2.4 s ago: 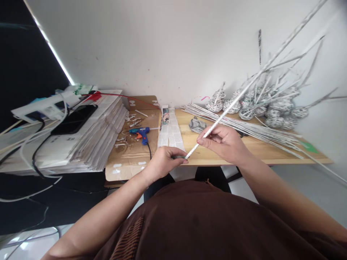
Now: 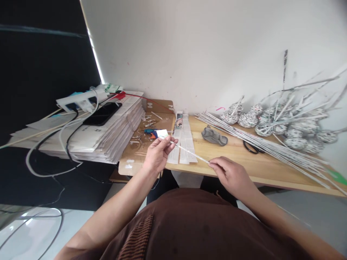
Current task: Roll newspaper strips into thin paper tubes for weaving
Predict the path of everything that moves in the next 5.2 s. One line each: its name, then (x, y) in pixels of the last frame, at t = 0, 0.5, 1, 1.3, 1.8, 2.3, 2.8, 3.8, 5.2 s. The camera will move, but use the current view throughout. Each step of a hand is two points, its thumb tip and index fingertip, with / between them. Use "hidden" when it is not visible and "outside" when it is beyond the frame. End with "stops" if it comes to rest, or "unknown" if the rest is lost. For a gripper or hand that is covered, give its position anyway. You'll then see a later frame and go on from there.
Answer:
rolled newspaper tube: (207, 162) (198, 166) (191, 167) (188, 165) (188, 164) (189, 168) (189, 166) (183, 165) (175, 155)
left hand: (170, 138)/(168, 139) (166, 138)/(167, 140) (166, 142)/(167, 143) (166, 144)/(167, 145) (165, 145)/(167, 145) (165, 147)/(165, 146) (160, 145)/(161, 145) (155, 146)/(156, 144) (145, 124)/(154, 129)
right hand: (211, 165)/(210, 167) (201, 167)/(198, 175) (192, 166)/(189, 173) (188, 168)/(190, 172) (189, 165)/(189, 172) (189, 166)/(186, 174) (191, 169)/(190, 175) (184, 166)/(184, 173) (178, 156)/(177, 165)

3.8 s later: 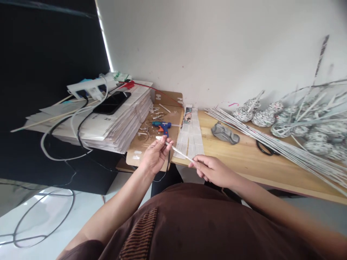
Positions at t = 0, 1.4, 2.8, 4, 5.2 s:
rolled newspaper tube: (192, 161) (186, 150) (203, 165) (183, 146) (208, 175)
left hand: (164, 139)/(165, 137) (156, 115)/(165, 121) (150, 114)/(159, 122) (153, 117)/(163, 125) (143, 116)/(154, 123)
right hand: (194, 162)/(193, 168) (188, 151)/(186, 160) (188, 150)/(185, 161) (176, 146)/(179, 152) (185, 156)/(184, 165)

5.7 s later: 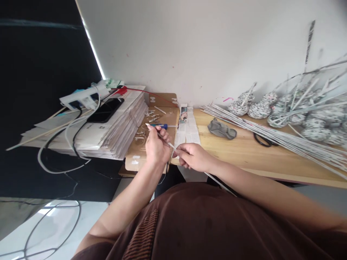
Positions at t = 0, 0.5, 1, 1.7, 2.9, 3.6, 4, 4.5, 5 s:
rolled newspaper tube: (205, 173) (175, 147) (168, 140) (184, 152) (192, 163) (193, 164) (186, 161) (181, 158) (172, 153)
left hand: (149, 124)/(159, 130) (147, 124)/(157, 131) (148, 126)/(159, 131) (136, 125)/(147, 131) (129, 127)/(139, 132) (125, 127)/(136, 132) (126, 128)/(136, 132) (129, 128)/(139, 132) (132, 128)/(143, 132)
right hand: (175, 152)/(176, 159) (170, 149)/(173, 153) (167, 143)/(168, 145) (185, 155)/(186, 161) (192, 160)/(190, 172) (195, 162)/(194, 175) (190, 162)/(191, 171) (183, 160)/(187, 170) (174, 156)/(177, 160)

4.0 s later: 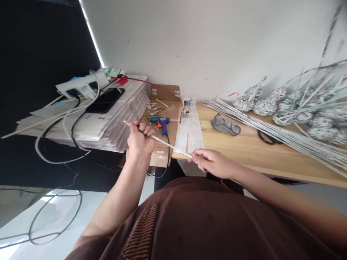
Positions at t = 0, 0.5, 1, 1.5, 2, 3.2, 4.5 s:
rolled newspaper tube: (189, 155) (183, 152) (174, 147) (177, 149) (178, 151) (174, 148) (196, 158)
left hand: (127, 119)/(137, 124) (129, 119)/(140, 124) (133, 120)/(145, 124) (134, 120)/(146, 126) (134, 120)/(146, 126) (140, 123)/(149, 127) (168, 135)/(169, 131)
right hand: (193, 157)/(193, 165) (186, 155)/(189, 164) (176, 150)/(179, 155) (172, 151)/(177, 158) (178, 153)/(180, 161) (171, 149)/(175, 155) (175, 143)/(178, 154)

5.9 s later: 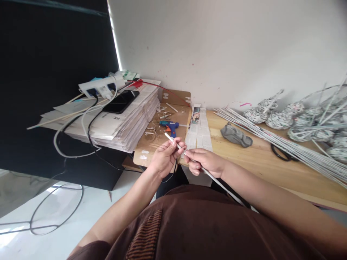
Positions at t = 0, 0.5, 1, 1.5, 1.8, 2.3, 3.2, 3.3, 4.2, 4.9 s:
rolled newspaper tube: (205, 170) (203, 170) (213, 180) (204, 171) (201, 171) (196, 170) (201, 174) (202, 175) (207, 179) (207, 178)
blue hot glue gun: (172, 126) (172, 126) (172, 126) (172, 126) (172, 126) (172, 126) (196, 117) (200, 122) (209, 143) (210, 144)
left hand: (177, 142)/(179, 140) (175, 142)/(178, 139) (174, 142)/(178, 140) (183, 142)/(182, 141) (179, 143)/(175, 142) (167, 142)/(165, 143) (171, 141)/(169, 141) (173, 140)/(171, 138) (180, 139)/(178, 137) (179, 139)/(178, 137)
right hand: (185, 151)/(187, 162) (183, 151)/(184, 162) (182, 154)/(186, 163) (173, 142)/(177, 140) (173, 138)/(176, 141) (167, 138)/(176, 139) (195, 120)/(197, 131) (201, 127)/(200, 137) (204, 157)/(200, 153) (204, 156)/(203, 152)

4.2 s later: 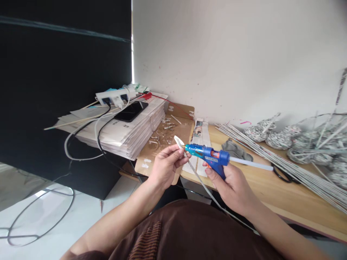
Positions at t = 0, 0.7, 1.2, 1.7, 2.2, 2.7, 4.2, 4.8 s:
rolled newspaper tube: (209, 193) (209, 193) (208, 194) (198, 189) (199, 186) (193, 160) (195, 165) (199, 167)
blue hot glue gun: (211, 157) (213, 158) (209, 143) (176, 133) (174, 138) stops
left hand: (184, 150)/(183, 148) (183, 150)/(182, 149) (180, 151)/(178, 150) (171, 154)/(168, 154) (171, 151)/(168, 150) (184, 152)/(181, 151) (188, 156)/(187, 155) (190, 158)/(190, 151)
right hand: (207, 170)/(202, 166) (206, 169)/(206, 165) (204, 151)/(201, 155) (175, 133)/(178, 146) (176, 143)/(179, 153) (193, 161)/(194, 165) (197, 167)/(195, 176) (198, 170)/(201, 178)

